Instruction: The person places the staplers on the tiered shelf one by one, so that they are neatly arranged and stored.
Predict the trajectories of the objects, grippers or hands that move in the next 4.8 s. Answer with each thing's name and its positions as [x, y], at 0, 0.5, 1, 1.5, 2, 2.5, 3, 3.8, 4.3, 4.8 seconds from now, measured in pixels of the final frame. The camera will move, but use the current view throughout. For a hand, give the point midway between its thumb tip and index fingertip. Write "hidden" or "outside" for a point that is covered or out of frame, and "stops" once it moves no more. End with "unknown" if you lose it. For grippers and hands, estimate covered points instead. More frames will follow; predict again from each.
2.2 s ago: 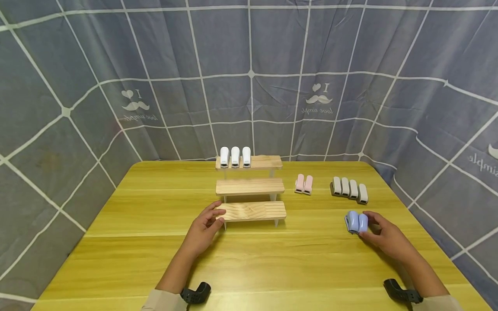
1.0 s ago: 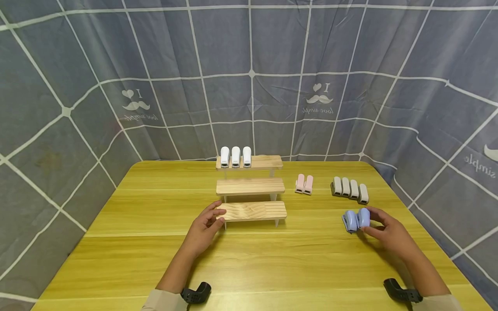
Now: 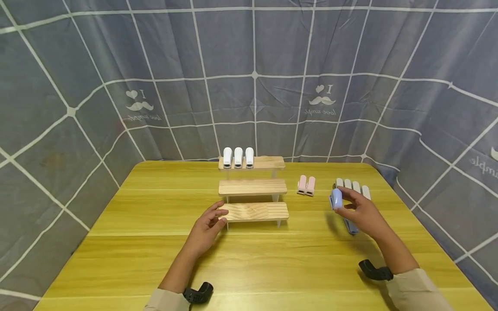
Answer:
blue mini stapler: [336, 199] [317, 186] [302, 174] [286, 164] [270, 157] [262, 157] stops
right hand: [334, 198] [314, 185] [299, 173] [282, 163] [267, 157] [258, 156] [257, 156] [281, 164] [317, 186] [337, 206]

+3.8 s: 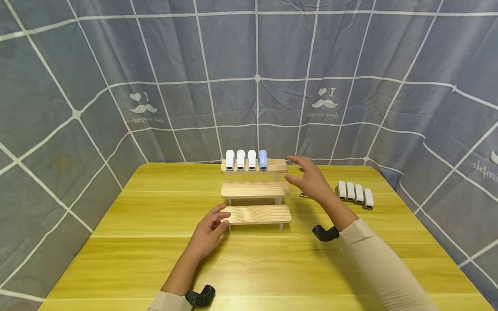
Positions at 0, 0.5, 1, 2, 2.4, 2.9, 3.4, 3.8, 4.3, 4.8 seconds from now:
blue mini stapler: [354, 230] [354, 230] [354, 230] [355, 226] [355, 225] [354, 225] [354, 226] [353, 225] [353, 225] [350, 217]
right hand: [284, 167] [320, 188] [340, 208] [352, 222] [351, 225] [351, 226] [351, 225] [351, 225] [351, 225] [349, 215]

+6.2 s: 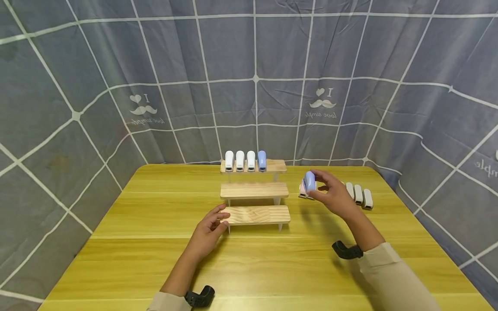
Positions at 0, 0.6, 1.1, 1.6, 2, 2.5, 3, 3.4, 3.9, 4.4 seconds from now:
blue mini stapler: [310, 181] [292, 171] [280, 162] [274, 161] stops
right hand: [307, 181] [289, 170] [277, 162] [271, 160] [271, 159] [278, 160] [302, 172] [310, 183] stops

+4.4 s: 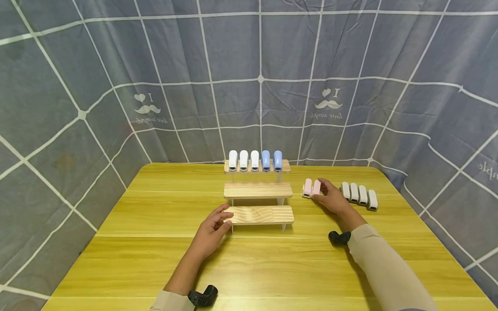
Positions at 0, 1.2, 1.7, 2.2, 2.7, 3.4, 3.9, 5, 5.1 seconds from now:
pink mini stapler: [316, 188] [319, 188] [316, 183] [300, 180] [271, 183] [241, 185] [233, 188] stops
right hand: [314, 187] [317, 186] [313, 182] [297, 179] [268, 182] [236, 185] [229, 187] stops

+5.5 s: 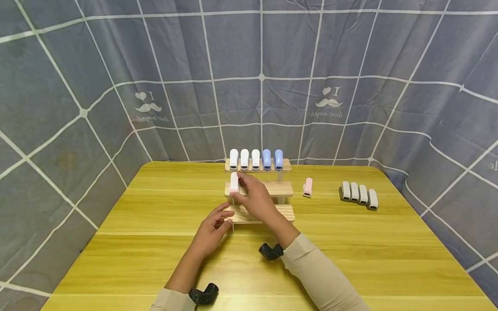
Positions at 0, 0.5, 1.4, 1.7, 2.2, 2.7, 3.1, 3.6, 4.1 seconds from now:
right hand: [230, 183] [244, 180] [305, 179] [308, 181] [305, 183] [305, 185] [305, 186] stops

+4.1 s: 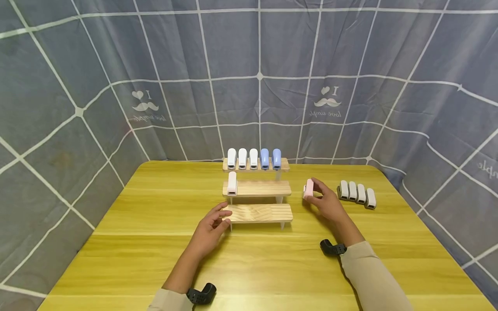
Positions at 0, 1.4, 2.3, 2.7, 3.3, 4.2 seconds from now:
pink mini stapler: [308, 188] [283, 185] [259, 185] [249, 183] [244, 184] [243, 183]
right hand: [307, 187] [279, 183] [254, 184] [244, 183] [240, 183] [239, 183]

